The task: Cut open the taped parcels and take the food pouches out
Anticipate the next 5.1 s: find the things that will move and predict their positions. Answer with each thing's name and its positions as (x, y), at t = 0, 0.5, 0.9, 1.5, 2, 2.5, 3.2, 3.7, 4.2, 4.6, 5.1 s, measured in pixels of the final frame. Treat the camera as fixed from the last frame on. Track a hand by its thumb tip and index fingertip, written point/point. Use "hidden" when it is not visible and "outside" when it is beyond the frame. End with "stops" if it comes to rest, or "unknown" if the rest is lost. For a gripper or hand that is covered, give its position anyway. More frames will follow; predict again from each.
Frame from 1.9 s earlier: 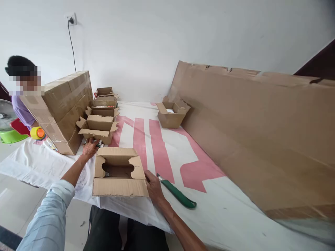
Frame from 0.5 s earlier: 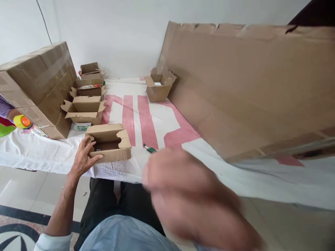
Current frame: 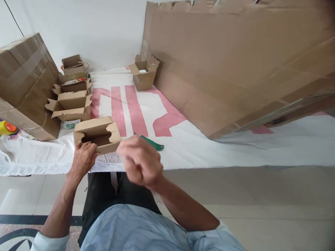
empty open cardboard box: (97, 137) (89, 138) (112, 142) (123, 141) (124, 142) (123, 143) (123, 144) (122, 145) (120, 145) (120, 146) (123, 146)
small blue and white sticker: hidden hidden hidden (115, 138) (111, 142) (107, 142) (106, 145) (99, 146) (98, 146) (96, 146) (91, 156)
left hand: (94, 152)/(95, 148) (76, 156)/(76, 155) (109, 157)/(113, 156) (108, 156)/(110, 154) (108, 148)/(106, 145) (105, 146)/(105, 146) (101, 149)/(105, 148) (98, 149)/(102, 150) (97, 149)/(100, 150) (94, 150)/(97, 151) (92, 153)/(94, 154)
right hand: (123, 159)/(115, 161) (110, 147)/(107, 140) (127, 140)/(130, 131) (143, 142)/(144, 140) (142, 142)/(142, 139) (141, 142)/(142, 140) (140, 142)/(141, 141) (139, 142)/(140, 141) (138, 142)/(139, 141) (136, 142)/(137, 140) (135, 141)/(137, 141)

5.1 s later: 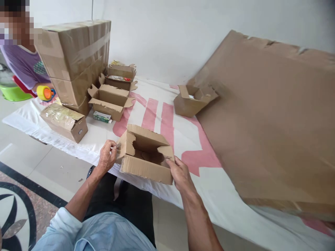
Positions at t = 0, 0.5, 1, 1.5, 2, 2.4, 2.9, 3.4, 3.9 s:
empty open cardboard box: (146, 155) (137, 145) (137, 147) (137, 148) (138, 147) (137, 147) (136, 147) (136, 146) (134, 142)
small blue and white sticker: (112, 149) (92, 141) (49, 111) hidden hidden hidden hidden hidden hidden
left hand: (114, 147)/(116, 148) (90, 141)/(92, 142) (48, 113)/(49, 113) (53, 100)/(50, 101) (58, 100)/(54, 100) (60, 100)/(56, 101) unknown
right hand: (163, 157)/(162, 157) (155, 147)/(154, 147) (153, 147)/(152, 147) (153, 147)/(151, 149) (154, 148)/(152, 148) (154, 147)/(152, 146) (154, 147)/(151, 148) (153, 146)/(151, 147) (153, 144)/(150, 144)

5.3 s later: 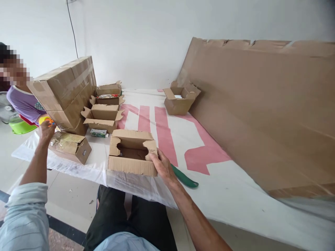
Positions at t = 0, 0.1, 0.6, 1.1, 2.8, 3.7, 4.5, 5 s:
empty open cardboard box: (132, 153) (132, 153) (133, 151) (132, 151) (132, 151) (110, 132) (102, 126) (97, 130)
small green and white carton: (99, 133) (99, 133) (99, 133) (99, 133) (104, 124) hidden hidden hidden
right hand: (149, 151)/(147, 152) (149, 152)/(147, 146) (155, 159)/(148, 145) (146, 173)/(145, 151) (146, 167)/(146, 154) (144, 167)/(146, 154) (144, 166)/(145, 155) (146, 169)/(146, 160)

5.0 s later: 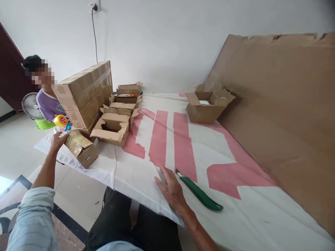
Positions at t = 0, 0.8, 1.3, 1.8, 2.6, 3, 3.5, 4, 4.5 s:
taped cardboard parcel with food pouch: (82, 149) (122, 169) (133, 166) (135, 166) (135, 159) (135, 159) (135, 161) stops
green utility knife: (199, 193) (199, 193) (199, 193) (199, 193) (195, 187) (200, 183) (150, 156) (133, 151) (130, 151)
left hand: (68, 133)/(64, 133) (103, 161)/(103, 155) (110, 161)/(113, 157) (115, 160)/(116, 157) (116, 156)/(118, 151) (116, 155)/(118, 151) (117, 158)/(119, 153) (117, 159)/(119, 152) (116, 161)/(119, 152)
right hand: (157, 177)/(158, 167) (150, 173)/(148, 164) (156, 172)/(150, 164) (159, 172)/(152, 169) (186, 183)/(189, 179) (197, 187)/(197, 186) (150, 160)/(147, 158) (137, 153)/(134, 156) (134, 153)/(134, 157)

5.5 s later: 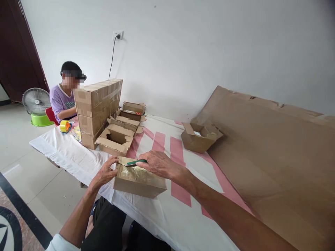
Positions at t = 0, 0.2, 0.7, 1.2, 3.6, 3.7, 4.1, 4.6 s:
green utility knife: (135, 162) (135, 163) (136, 164) (140, 164) hidden (165, 171) (175, 170) (147, 165)

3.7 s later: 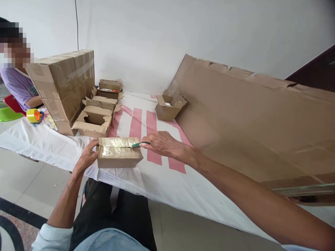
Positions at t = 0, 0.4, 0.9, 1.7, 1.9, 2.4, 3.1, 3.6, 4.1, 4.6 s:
taped cardboard parcel with food pouch: (119, 152) (119, 152) (119, 153) (120, 154) (119, 153) (120, 156) (121, 154) (120, 153) (124, 155) (124, 157)
green utility knife: (139, 144) (146, 142) (122, 143) (123, 144) (130, 147) (170, 154) (152, 164) (152, 164) hidden hidden
left hand: (101, 152)/(105, 146) (103, 151)/(105, 145) (103, 153)/(106, 146) (101, 155)/(107, 145) (102, 153)/(108, 144) (102, 155)/(109, 145) (109, 166)/(105, 137) (106, 164)/(104, 137) (115, 164)/(107, 137) (111, 157)/(107, 140)
right hand: (140, 143)/(148, 150) (149, 141)/(149, 148) (124, 142)/(121, 146) (123, 143)/(127, 149) (133, 145)/(137, 152) (168, 155)/(165, 156) (151, 158)/(151, 153) (138, 158)/(142, 146) (132, 158)/(137, 142) (139, 153)/(139, 143)

